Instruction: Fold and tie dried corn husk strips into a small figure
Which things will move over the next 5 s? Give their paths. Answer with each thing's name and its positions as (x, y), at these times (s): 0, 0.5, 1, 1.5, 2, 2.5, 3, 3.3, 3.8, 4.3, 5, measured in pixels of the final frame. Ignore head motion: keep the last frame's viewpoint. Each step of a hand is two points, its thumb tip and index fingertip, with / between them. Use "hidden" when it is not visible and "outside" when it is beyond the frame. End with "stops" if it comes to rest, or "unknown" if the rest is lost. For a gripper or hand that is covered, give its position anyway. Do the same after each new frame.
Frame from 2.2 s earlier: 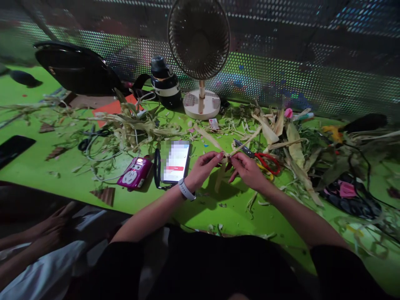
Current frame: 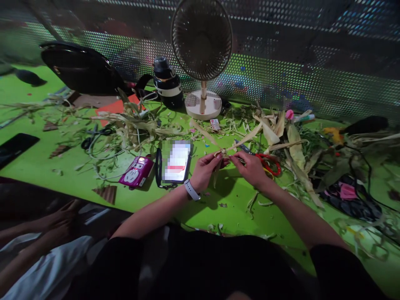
knotted dried corn husk strips: (224, 152) (223, 153) (226, 155) (223, 154) (225, 156) (229, 160) (229, 157) (226, 156) (218, 152) (227, 161) (224, 161)
left hand: (224, 157)/(224, 154) (223, 157)/(222, 153) (226, 161)/(226, 156) (220, 157)/(218, 155) (225, 160)/(227, 157) (226, 166)/(231, 165) (230, 164)/(229, 162) (227, 161)/(227, 158) (219, 154)/(221, 151) (227, 165)/(227, 168) (224, 159)/(221, 159)
right hand: (231, 158)/(231, 159) (223, 174)/(216, 165) (226, 172)/(218, 172) (230, 169)/(225, 168) (234, 167)/(229, 163) (235, 160)/(232, 158) (232, 158)/(231, 160) (229, 158)/(229, 156) (228, 167)/(228, 168) (230, 166)/(230, 165) (230, 164)/(230, 165)

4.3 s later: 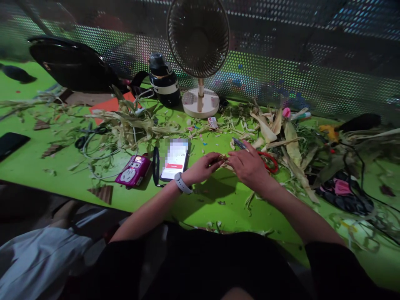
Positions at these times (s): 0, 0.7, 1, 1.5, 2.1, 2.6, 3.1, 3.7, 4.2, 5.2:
knotted dried corn husk strips: (225, 159) (222, 159) (220, 162) (222, 163) (224, 159) (224, 151) (222, 153) (226, 160) stops
left hand: (225, 163)/(225, 166) (221, 157)/(219, 157) (223, 154)/(221, 154) (222, 155)/(218, 161) (221, 154)/(213, 158) (216, 150)/(209, 153) (220, 153)/(213, 156) (225, 165)/(220, 167) (224, 165)/(220, 168) (225, 166)/(227, 165)
right hand: (228, 163)/(228, 162) (228, 161)/(228, 163) (226, 165)/(226, 165) (226, 162)/(227, 167) (231, 154)/(232, 153) (248, 146)/(253, 124) (242, 154)/(240, 154) (232, 164)/(235, 167) (231, 160)/(232, 165) (227, 156)/(227, 154)

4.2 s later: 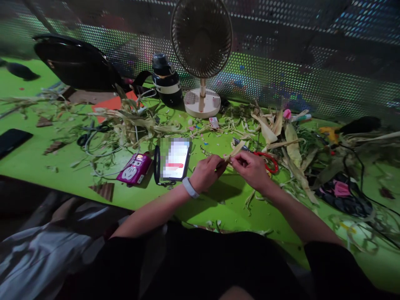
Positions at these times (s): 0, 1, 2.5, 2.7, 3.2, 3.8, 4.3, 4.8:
left hand: (225, 164)/(221, 168) (225, 165)/(228, 165) (229, 158)/(229, 161) (231, 162)/(229, 164) (219, 152)/(225, 153) (231, 173)/(233, 167) (231, 161)/(226, 167) (232, 165)/(229, 169)
right hand: (231, 160)/(233, 165) (228, 156)/(228, 154) (236, 156)/(227, 155) (231, 153)/(224, 154) (232, 152)/(225, 148) (230, 156)/(230, 160) (228, 156)/(230, 148) (232, 154)/(233, 162)

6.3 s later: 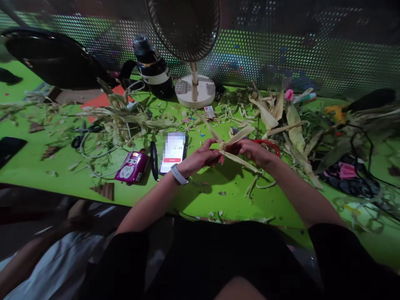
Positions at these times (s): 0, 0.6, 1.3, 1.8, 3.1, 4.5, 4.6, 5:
left hand: (222, 153)/(222, 145) (225, 151)/(221, 146) (221, 147)/(222, 147) (226, 150)/(228, 153) (229, 158)/(226, 159) (223, 149)/(222, 147) (221, 148)/(221, 148) (222, 145)/(219, 156)
right hand: (236, 151)/(230, 150) (223, 153)/(221, 152) (222, 154)/(223, 145) (226, 143)/(217, 140) (243, 140)/(246, 143) (222, 147)/(222, 147) (223, 145)/(223, 147) (224, 149)/(221, 152)

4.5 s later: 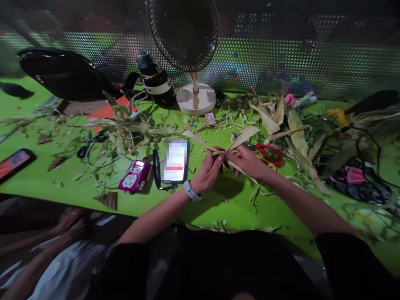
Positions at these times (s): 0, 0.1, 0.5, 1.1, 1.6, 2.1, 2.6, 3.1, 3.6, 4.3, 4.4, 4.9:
knotted dried corn husk strips: (225, 153) (225, 153) (222, 154) (224, 156) (229, 152) (236, 150) (227, 156) (228, 160) (229, 163) (210, 142) (210, 143) (220, 147)
left hand: (225, 157)/(224, 154) (223, 156)/(223, 155) (224, 152)/(222, 163) (227, 158)/(227, 163) (227, 159)/(222, 168) (227, 159)/(223, 168) (229, 159)/(232, 163) (232, 162)/(234, 167) (233, 166)/(230, 167) (213, 147)/(213, 142) (214, 147)/(213, 142) (220, 154)/(222, 147)
right hand: (224, 155)/(224, 154) (225, 153)/(225, 154) (227, 157)/(223, 159) (223, 162)/(221, 157) (227, 157)/(228, 157) (235, 146)/(230, 155) (227, 153)/(218, 149) (230, 153)/(232, 166) (233, 145)/(239, 158) (216, 167)/(212, 165) (216, 169)/(215, 168) (234, 150)/(233, 152)

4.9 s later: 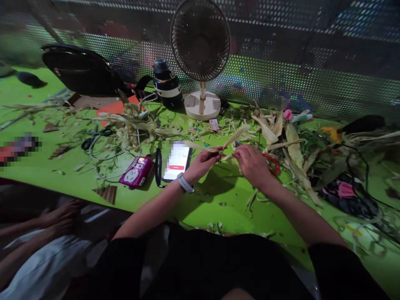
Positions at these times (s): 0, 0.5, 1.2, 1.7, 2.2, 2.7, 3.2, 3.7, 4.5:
knotted dried corn husk strips: (222, 151) (225, 154) (216, 147) (226, 160) (226, 157) (221, 155) (226, 161) (226, 158) (224, 154)
left hand: (222, 157)/(225, 151) (225, 159)/(225, 152) (217, 149)/(215, 147) (226, 170)/(231, 167) (227, 161)/(225, 157) (222, 156)/(220, 156) (228, 164)/(225, 160) (226, 156)/(223, 159) (222, 155)/(217, 155)
right hand: (235, 155)/(234, 157) (231, 156)/(232, 161) (228, 163)/(227, 161) (232, 158)/(232, 158) (231, 154)/(231, 151) (233, 162)/(229, 162) (232, 159)/(231, 160) (233, 156)/(232, 157) (238, 157)/(234, 153)

